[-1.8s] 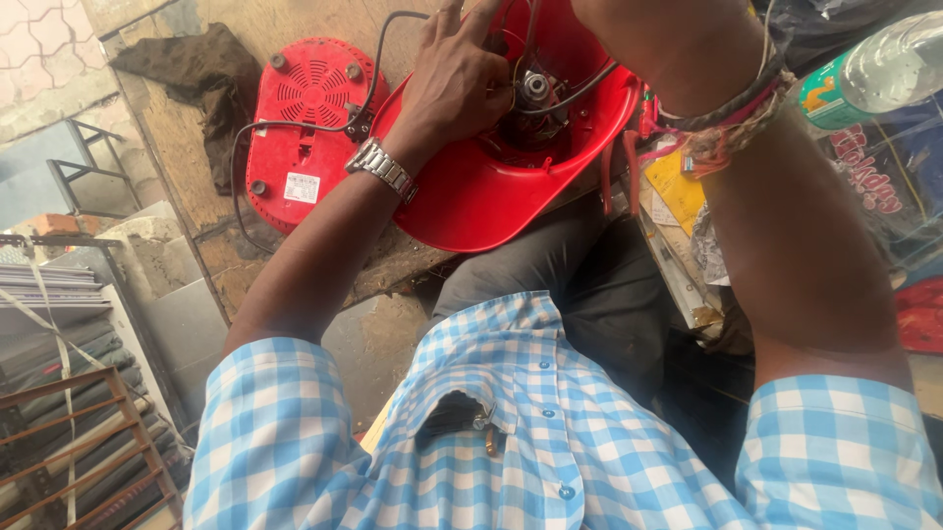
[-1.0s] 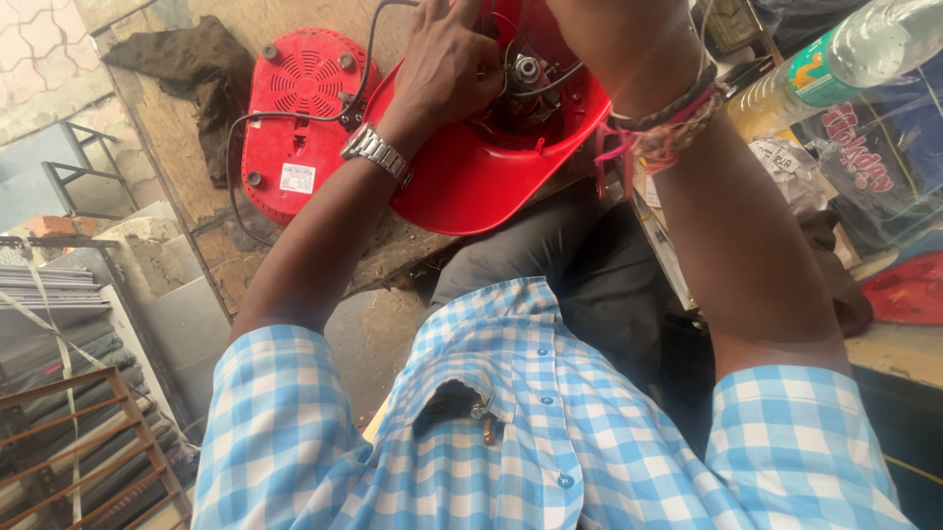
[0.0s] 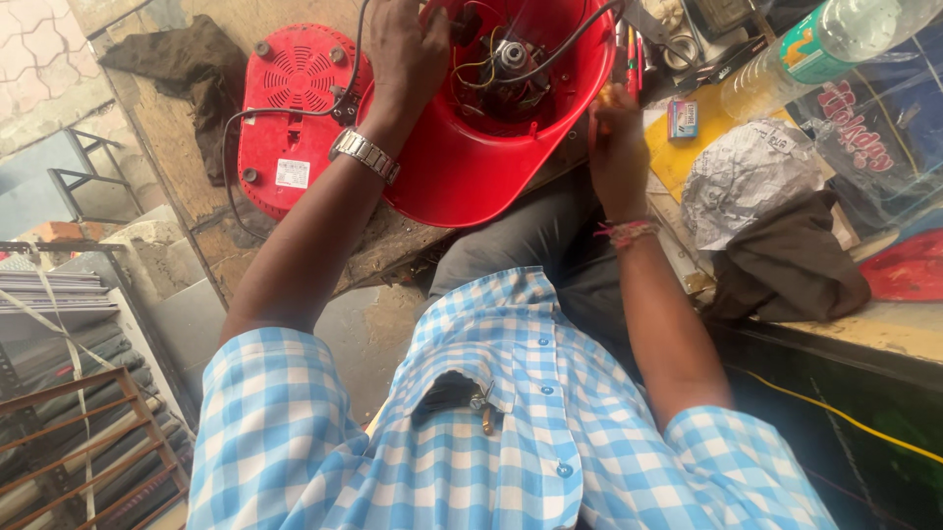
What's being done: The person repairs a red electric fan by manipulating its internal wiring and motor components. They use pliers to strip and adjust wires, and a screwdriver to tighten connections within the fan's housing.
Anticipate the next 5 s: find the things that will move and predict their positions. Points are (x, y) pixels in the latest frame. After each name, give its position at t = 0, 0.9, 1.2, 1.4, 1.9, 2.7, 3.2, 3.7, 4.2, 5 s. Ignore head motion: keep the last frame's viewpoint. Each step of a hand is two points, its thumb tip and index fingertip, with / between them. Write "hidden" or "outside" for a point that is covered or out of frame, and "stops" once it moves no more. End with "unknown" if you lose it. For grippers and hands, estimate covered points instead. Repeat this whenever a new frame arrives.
cable end with coloured wires: (560, 52) (538, 55) (587, 27) (589, 42) (590, 46) (594, 37) (593, 38) (596, 42) (593, 65) (564, 31)
left hand: (442, 9)/outside (444, 3)/outside outside outside (518, 36)/(518, 33) outside (508, 4)/outside (562, 71)/(559, 71) (551, 106)/(542, 97) outside
right hand: (595, 120)/(601, 113) (529, 79)/(538, 74) (638, 14)/(641, 7) (637, 62)/(650, 50) (633, 72)/(648, 64) (628, 76)/(640, 70) (628, 70)/(642, 61) (625, 71)/(639, 61) (625, 40)/(632, 56) outside

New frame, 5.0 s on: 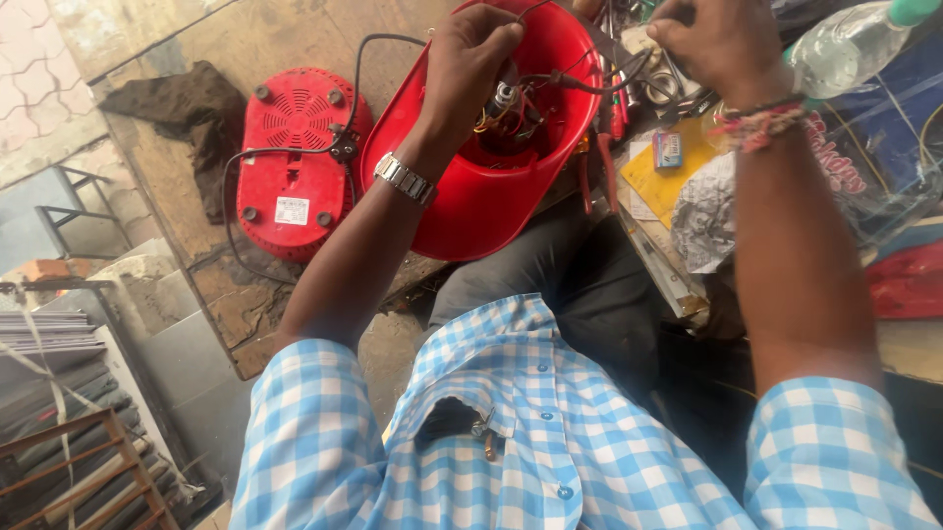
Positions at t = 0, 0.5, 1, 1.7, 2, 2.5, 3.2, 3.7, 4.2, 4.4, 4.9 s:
left hand: (519, 21)/(528, 27) outside/(551, 29) (591, 14)/(590, 18) (580, 19)/(583, 19) (583, 28)/(588, 22) (580, 19)/(575, 32) (588, 29)/(584, 35) (578, 18)/(571, 31) (575, 17)/(574, 19) (579, 23)/(582, 21) (583, 22)/(587, 17)
right hand: (652, 27)/(658, 22) (645, 17)/(640, 16) (612, 12)/(612, 10) (628, 22)/(618, 15) (638, 23)/(621, 9) (608, 42)/(621, 24) (613, 33)/(608, 37) (602, 36)/(608, 21) (603, 33)/(618, 16) (601, 33)/(606, 15) (611, 41)/(619, 16)

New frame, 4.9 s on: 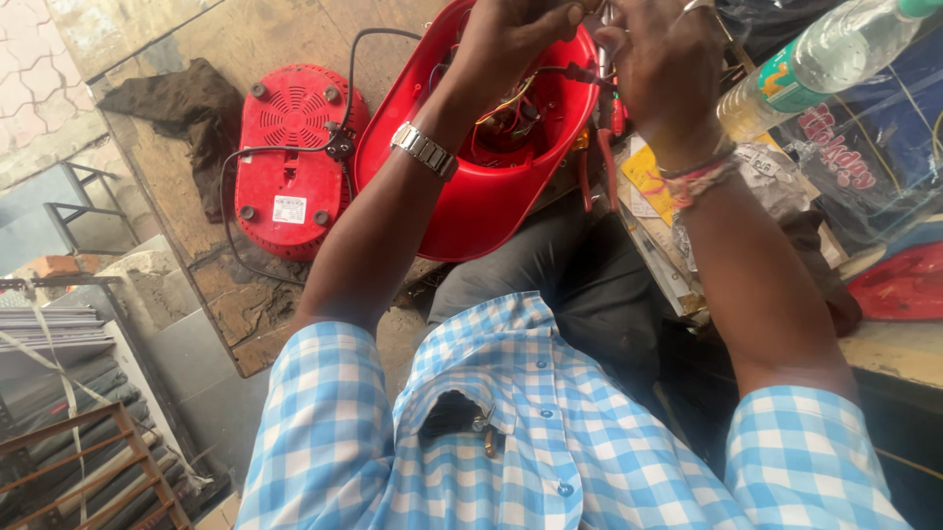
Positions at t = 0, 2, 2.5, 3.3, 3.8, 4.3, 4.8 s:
cable end with coloured wires: (563, 71) (577, 69) (569, 83) (565, 89) (570, 85) (570, 106) (556, 135)
left hand: (577, 16)/(582, 10) (545, 48)/(531, 68) (450, 85)/(452, 76) (462, 124)/(470, 103) (468, 107)/(469, 96) (413, 102)/(397, 57) (363, 225)/(311, 194)

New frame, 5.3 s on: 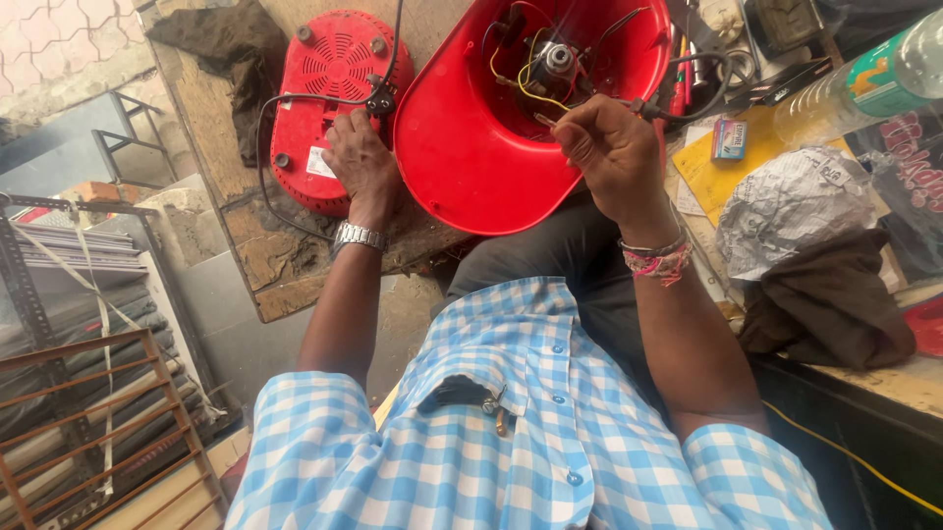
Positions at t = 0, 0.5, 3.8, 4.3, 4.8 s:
cable end with coloured wires: (626, 106) (628, 104) (644, 72) (645, 56) (626, 57)
small black switch: hidden hidden hidden (521, 30) (451, 17)
left hand: (394, 130)/(365, 120) (385, 172)/(371, 139) (591, 37)/(588, 27) (482, 19)/(485, 3) (489, 11)/outside
right hand: (562, 132)/(564, 134) (564, 137)/(566, 139) (706, 36)/(690, 61) (702, 17)/(683, 18) (637, 62)/(625, 58)

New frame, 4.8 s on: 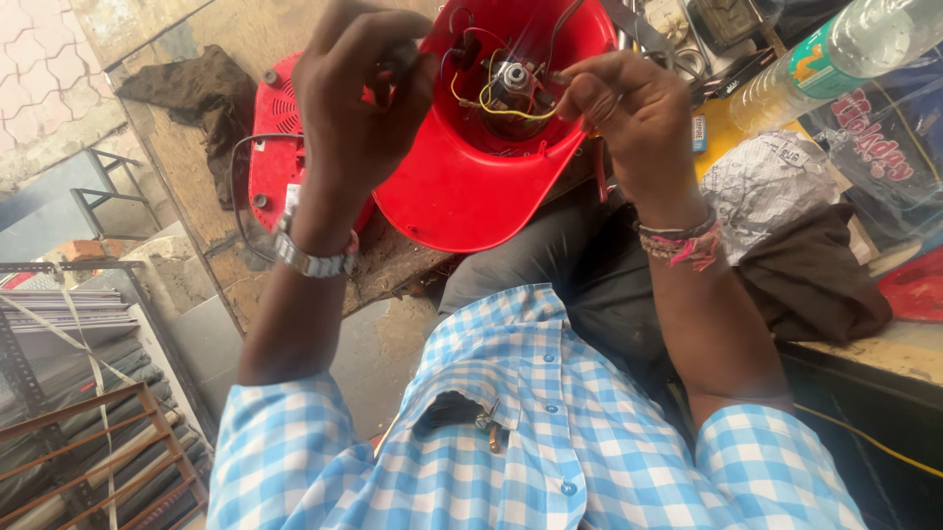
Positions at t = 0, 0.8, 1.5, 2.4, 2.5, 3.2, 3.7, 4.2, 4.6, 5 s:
black power cord with plug: (287, 137) (287, 137) (287, 137) (287, 137) (287, 137) (287, 137) (336, 140) (209, 84) (275, 122) (275, 122)
cable end with coloured wires: (572, 78) (526, 97) (525, 99) (522, 102) (519, 112) (514, 134) (563, 143) (564, 104) (535, 113) (533, 123)
small black switch: (395, 62) (471, 84) (478, 93) (491, 97) (489, 105) (482, 124) (481, 128) (471, 129) stops
dark olive rag: (203, 96) (203, 96) (203, 96) (203, 96) (203, 96) (203, 96) (203, 96) (170, 88) (174, 100) (174, 100)
left hand: (431, 52)/(423, 29) (452, 80)/(468, 58) (480, 108)/(477, 77) (489, 119)/(490, 82) (486, 118)/(486, 81) (362, 210)/(325, 191) (327, 180)/(326, 171) (283, 67)/(282, 25) (374, 233)/(317, 197) (370, 220)/(335, 190)
right hand: (580, 83)/(570, 79) (525, 94)/(521, 86) (527, 97)/(528, 86) (517, 101)/(522, 94) (515, 109)/(520, 100) (514, 130)/(515, 122) (512, 130)/(514, 121) (506, 132)/(508, 124) stops

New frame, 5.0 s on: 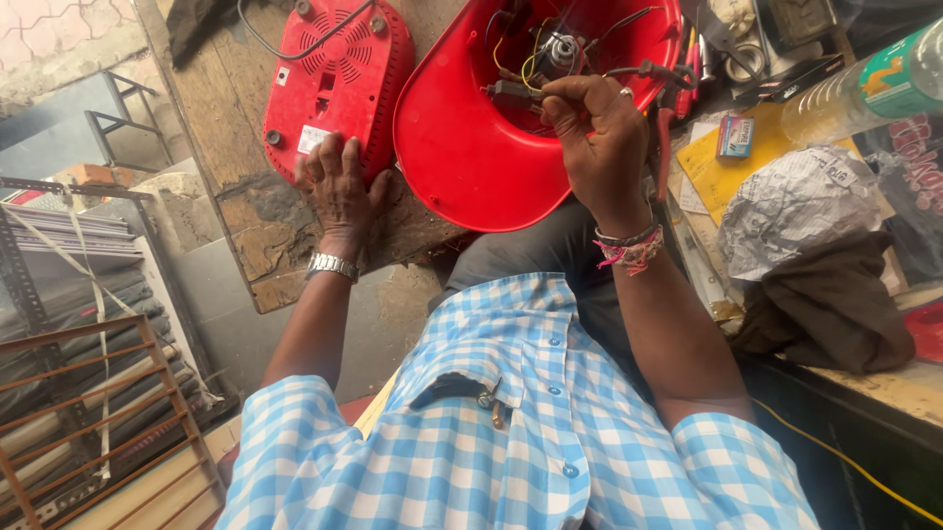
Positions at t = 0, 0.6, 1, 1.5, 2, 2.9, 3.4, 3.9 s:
red motor housing: (528, 103) (528, 103) (546, 98) (490, 80) (561, 62) (476, 85) stops
red vented base cover: (333, 91) (339, 111) stops
cable end with coloured wires: (616, 72) (635, 68) (640, 64) (640, 64) hidden hidden hidden hidden
small black switch: (513, 91) (641, 25) (590, 122) (451, 103) hidden hidden hidden hidden
left hand: (389, 179)/(358, 142) (398, 197)/(362, 161) (560, 227)/(566, 160) (512, 130)/(522, 104) (482, 76)/(517, 38) (417, 51)/(433, 57) (419, 71)/(435, 73) (418, 77)/(434, 82)
right hand: (548, 99)/(551, 90) (658, 59)/(652, 50) (711, 90)/(717, 83) (585, 154)/(585, 137) (628, 118)/(628, 94) (553, 62)/(566, 8) outside unknown

